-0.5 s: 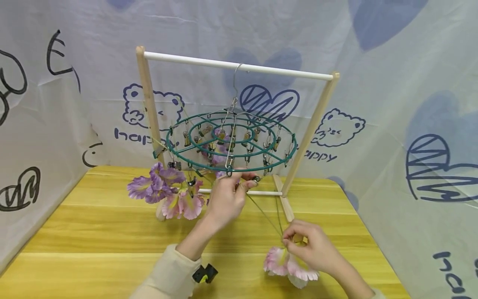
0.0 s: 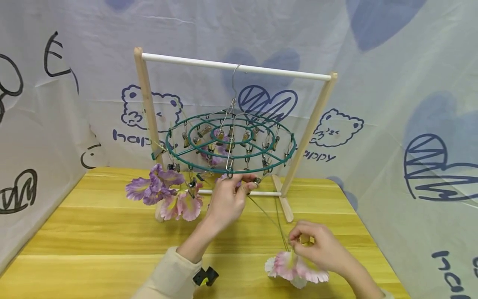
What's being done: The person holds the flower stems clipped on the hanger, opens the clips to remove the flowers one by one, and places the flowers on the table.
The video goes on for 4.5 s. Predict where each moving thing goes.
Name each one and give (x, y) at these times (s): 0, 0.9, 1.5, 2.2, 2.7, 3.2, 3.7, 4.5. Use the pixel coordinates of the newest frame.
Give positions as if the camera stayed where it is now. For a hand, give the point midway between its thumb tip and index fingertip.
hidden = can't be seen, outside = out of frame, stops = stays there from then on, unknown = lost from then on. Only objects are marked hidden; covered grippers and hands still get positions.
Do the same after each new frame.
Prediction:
pink artificial flower: (296, 265) (305, 269) (307, 266) (290, 251) (283, 256) (278, 250) (273, 249) (269, 248)
right hand: (288, 241) (295, 244) (298, 241) (287, 226) (279, 231) (276, 231) (271, 232) (270, 229)

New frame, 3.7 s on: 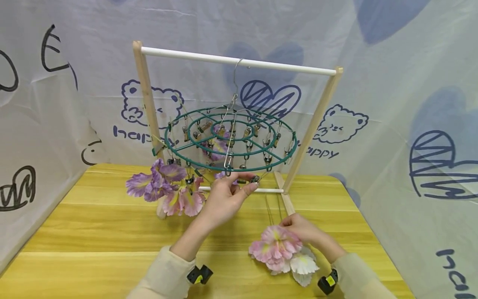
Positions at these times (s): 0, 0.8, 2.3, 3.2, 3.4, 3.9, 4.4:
pink artificial flower: (275, 247) (270, 245) (259, 250) stops
purple artificial flower: (221, 176) (221, 176) (221, 176) (221, 176) (221, 176) (221, 176) (216, 206)
left hand: (255, 179) (258, 181) (203, 179) (189, 167) (193, 167) (197, 175) (208, 168)
right hand: (273, 229) (272, 226) (261, 205) (212, 197) (214, 191) (220, 179) (215, 178)

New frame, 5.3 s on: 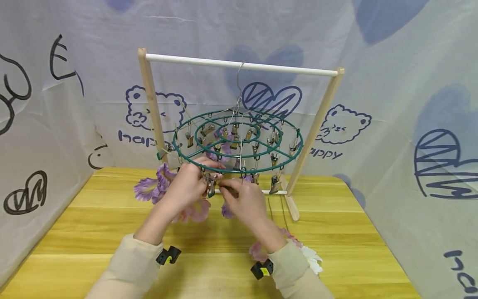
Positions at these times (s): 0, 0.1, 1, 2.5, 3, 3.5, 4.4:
purple artificial flower: (228, 208) (228, 210) (232, 213) (246, 224) (256, 233) (262, 241) (249, 236)
left hand: (219, 171) (220, 171) (222, 174) (221, 169) (217, 168) (218, 175) (216, 183)
right hand: (219, 184) (220, 185) (222, 186) (236, 197) (246, 204) (253, 211) (251, 212)

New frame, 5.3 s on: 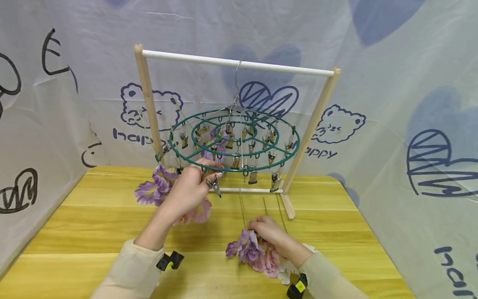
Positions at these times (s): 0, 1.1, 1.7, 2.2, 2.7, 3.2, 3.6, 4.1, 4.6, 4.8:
pink artificial flower: (196, 213) (196, 213) (196, 213) (196, 213) (196, 213) (196, 213) (196, 213) (196, 213) (213, 212) (214, 217)
left hand: (221, 171) (220, 174) (214, 180) (212, 178) (184, 172) (170, 165) (179, 168) (185, 168) (190, 171) (193, 173)
right hand: (245, 224) (244, 219) (248, 217) (250, 205) (250, 193) (233, 190) (219, 188) (212, 179) stops

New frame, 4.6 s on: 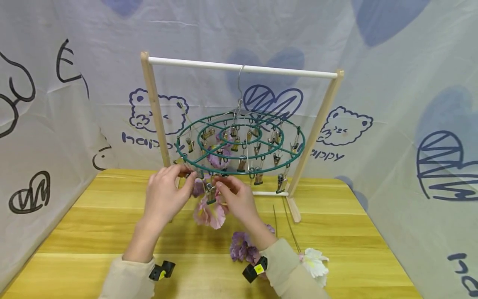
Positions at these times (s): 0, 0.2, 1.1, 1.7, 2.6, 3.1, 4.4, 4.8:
pink artificial flower: (210, 213) (212, 219) (222, 229) (226, 233) (228, 233) (230, 234) (223, 239) (227, 241)
left hand: (195, 173) (197, 175) (205, 184) (207, 193) (208, 192) (206, 193) stops
right hand: (216, 179) (216, 181) (216, 196) (221, 200) (223, 200) (223, 201) (224, 202) (227, 202)

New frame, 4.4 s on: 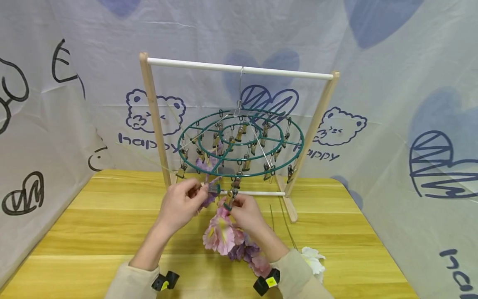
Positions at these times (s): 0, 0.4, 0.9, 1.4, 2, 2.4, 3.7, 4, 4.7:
pink artificial flower: (221, 235) (225, 238) (227, 242) (225, 239) (223, 250) (220, 251) stops
left hand: (204, 192) (201, 193) (204, 190) (202, 190) (203, 190) (203, 190) (203, 191) (205, 191) (191, 193)
right hand: (221, 202) (224, 202) (230, 208) (228, 208) (220, 221) (221, 223) (223, 225) (224, 222) (227, 205)

